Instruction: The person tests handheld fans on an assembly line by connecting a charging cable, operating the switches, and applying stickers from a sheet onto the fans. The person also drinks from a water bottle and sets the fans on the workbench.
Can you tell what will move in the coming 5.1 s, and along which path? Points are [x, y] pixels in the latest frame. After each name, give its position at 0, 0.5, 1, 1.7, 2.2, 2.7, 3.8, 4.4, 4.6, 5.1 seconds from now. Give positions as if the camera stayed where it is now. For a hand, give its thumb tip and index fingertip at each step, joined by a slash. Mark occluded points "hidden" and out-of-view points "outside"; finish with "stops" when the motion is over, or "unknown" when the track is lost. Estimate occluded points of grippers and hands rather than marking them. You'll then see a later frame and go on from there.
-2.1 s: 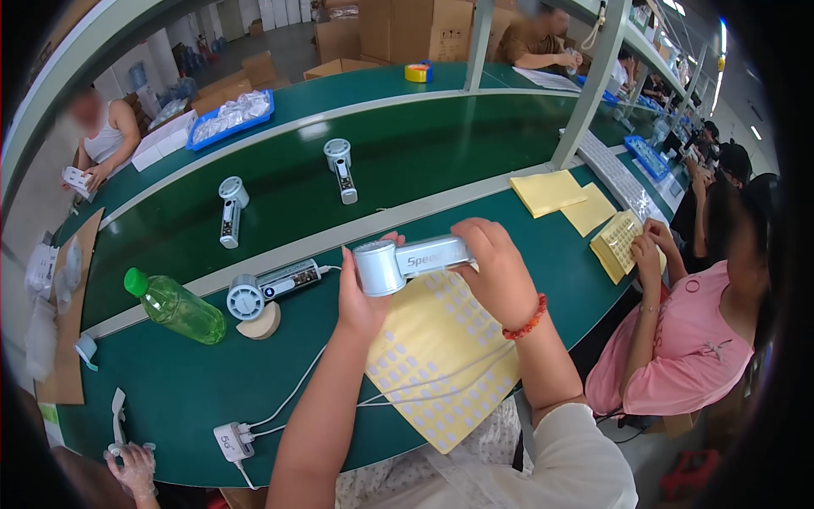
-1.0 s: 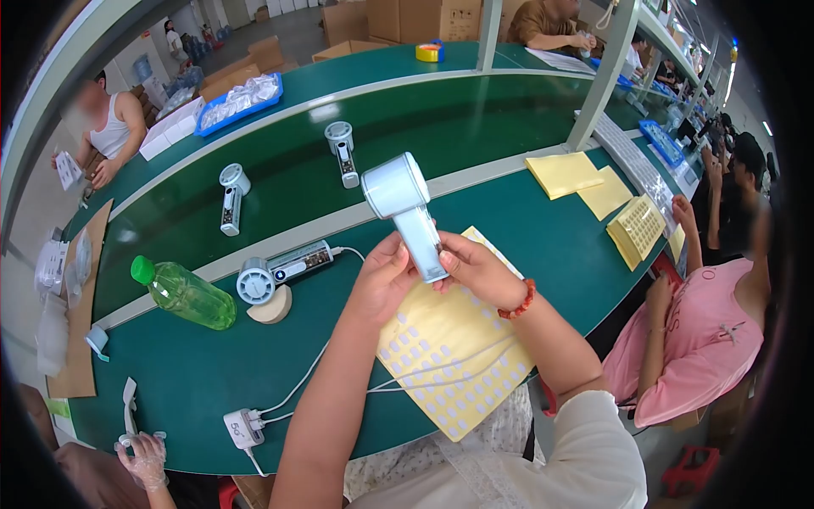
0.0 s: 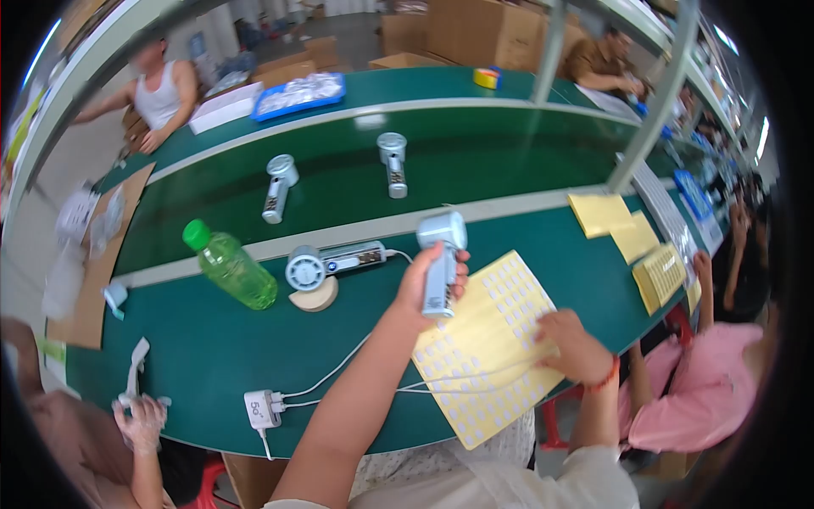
white charging cable: [439, 379] [442, 376] [417, 386] [396, 402] [401, 367] [275, 450] [390, 415] [405, 432] [382, 451] [440, 398]
right hand: [540, 363]/[543, 341] [561, 341]/[569, 331] [521, 295]/[533, 284] [264, 374]/[265, 364] [261, 463]/[261, 448] [266, 460]/[265, 445] [551, 424]/[526, 453] [616, 425]/[609, 415] [627, 467]/[613, 452] [513, 296]/[504, 310]

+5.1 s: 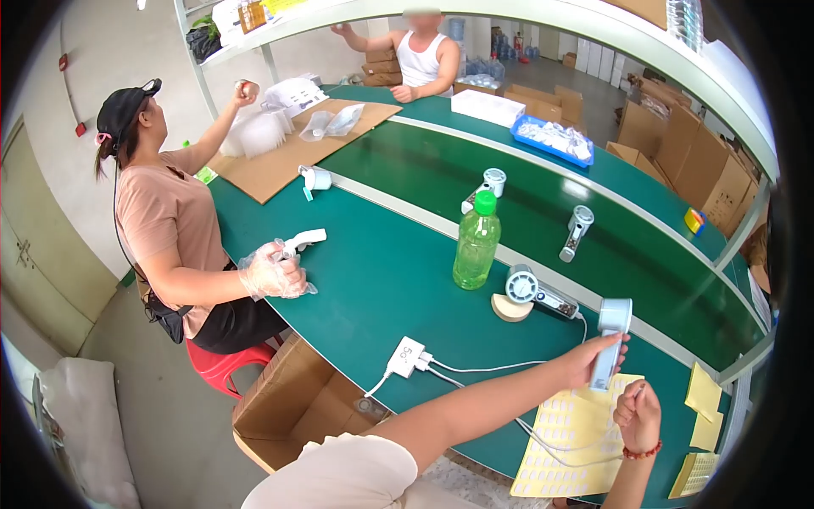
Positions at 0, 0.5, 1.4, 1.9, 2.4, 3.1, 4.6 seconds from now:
light blue handheld fan: [610, 340] [614, 336] [625, 329] [632, 335] [629, 338] [626, 340] [631, 378]
white charging cable: [541, 439] [540, 459] [531, 454] [535, 451] [532, 451] [530, 453] [546, 427]
left hand: [617, 334]/[626, 340] [617, 329]/[628, 334] [616, 325]/[626, 337] [617, 344]/[628, 343] [616, 348]/[625, 341] [613, 350]/[621, 342] [623, 354]/[623, 385]
right hand: [644, 393]/[629, 401] [612, 391]/[600, 399] [606, 390]/[593, 395] [603, 394]/[585, 398] [601, 394]/[578, 399] [593, 395]/[573, 397] [631, 381]/[657, 352]

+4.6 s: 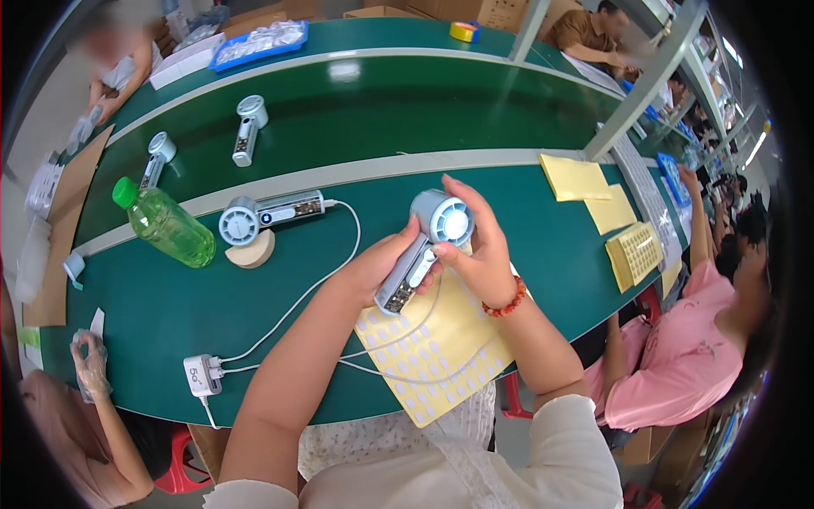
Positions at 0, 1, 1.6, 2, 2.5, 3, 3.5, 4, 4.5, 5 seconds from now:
light blue handheld fan: [425, 248] [450, 242] [450, 248] [402, 231] [297, 183] [318, 101] [295, 109] stops
white charging cable: [382, 346] [382, 346] [382, 346] [382, 346] [382, 346] [416, 332] [403, 337] [398, 332] [396, 337] [395, 342]
left hand: [408, 214]/[440, 246] [404, 212]/[437, 251] [406, 213]/[438, 251] [377, 199]/[426, 222] [366, 189]/[420, 190] [364, 186]/[418, 189] [364, 188]/[409, 191] [405, 202]/[421, 193] [446, 247]/[441, 237] [434, 235]/[428, 234]
right hand: [438, 243]/[452, 186] [462, 221]/[447, 185] [462, 221]/[447, 182] [463, 225]/[470, 195] [414, 214]/[425, 202] [349, 125]/[369, 122] [415, 183]/[426, 170] [454, 252]/[450, 218] [446, 254]/[448, 248] [446, 245]/[449, 240]

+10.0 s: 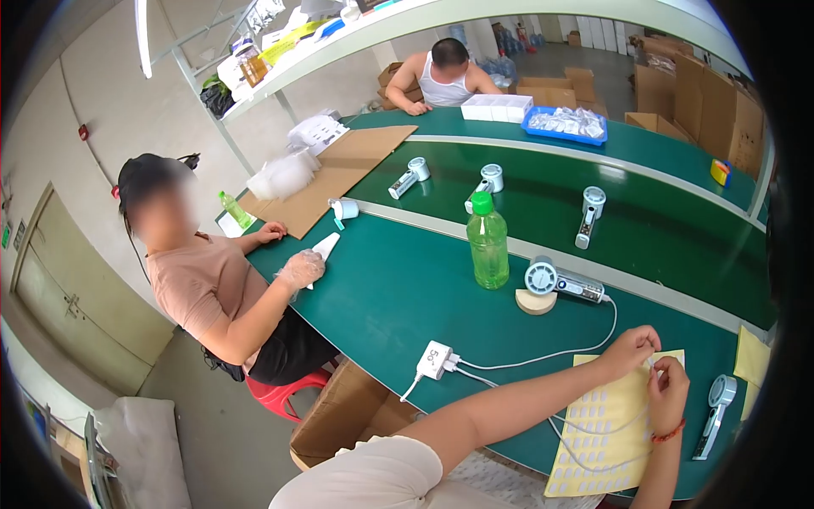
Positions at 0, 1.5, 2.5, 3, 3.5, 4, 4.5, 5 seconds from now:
right hand: [656, 375]/[658, 370] [662, 365]/[656, 368] [662, 366]/[657, 372] [660, 368]/[656, 371] [659, 366]/[655, 370] [652, 377]/[650, 375] [646, 378]/[647, 374] [676, 313]/[682, 302]

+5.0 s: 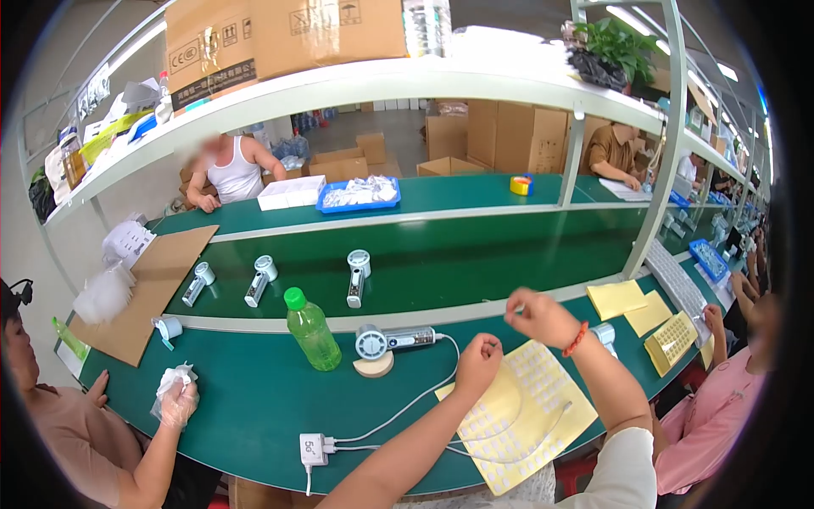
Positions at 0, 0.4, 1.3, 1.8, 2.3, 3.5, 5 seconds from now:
white charging cable: [477, 439] [482, 437] [490, 445] [530, 448] [514, 454] stops
clear water bottle with red and white label: [426, 27] [427, 10] [490, 301] [449, 291] [506, 357] [591, 439] outside
white bottle cap: hidden hidden [466, 296] [412, 233] [579, 319] [685, 347] [650, 376]
left hand: [500, 348]/[496, 344] [504, 355]/[502, 349] [483, 327]/[481, 320] [447, 304]/[466, 287] [530, 379]/[512, 332] [582, 469]/[588, 410] outside
right hand: [510, 318]/[511, 308] [436, 43]/[465, 23] [508, 333]/[532, 278] [509, 358]/[512, 313] [572, 319]/[587, 308] [681, 373]/[673, 341] [647, 405]/[638, 360]

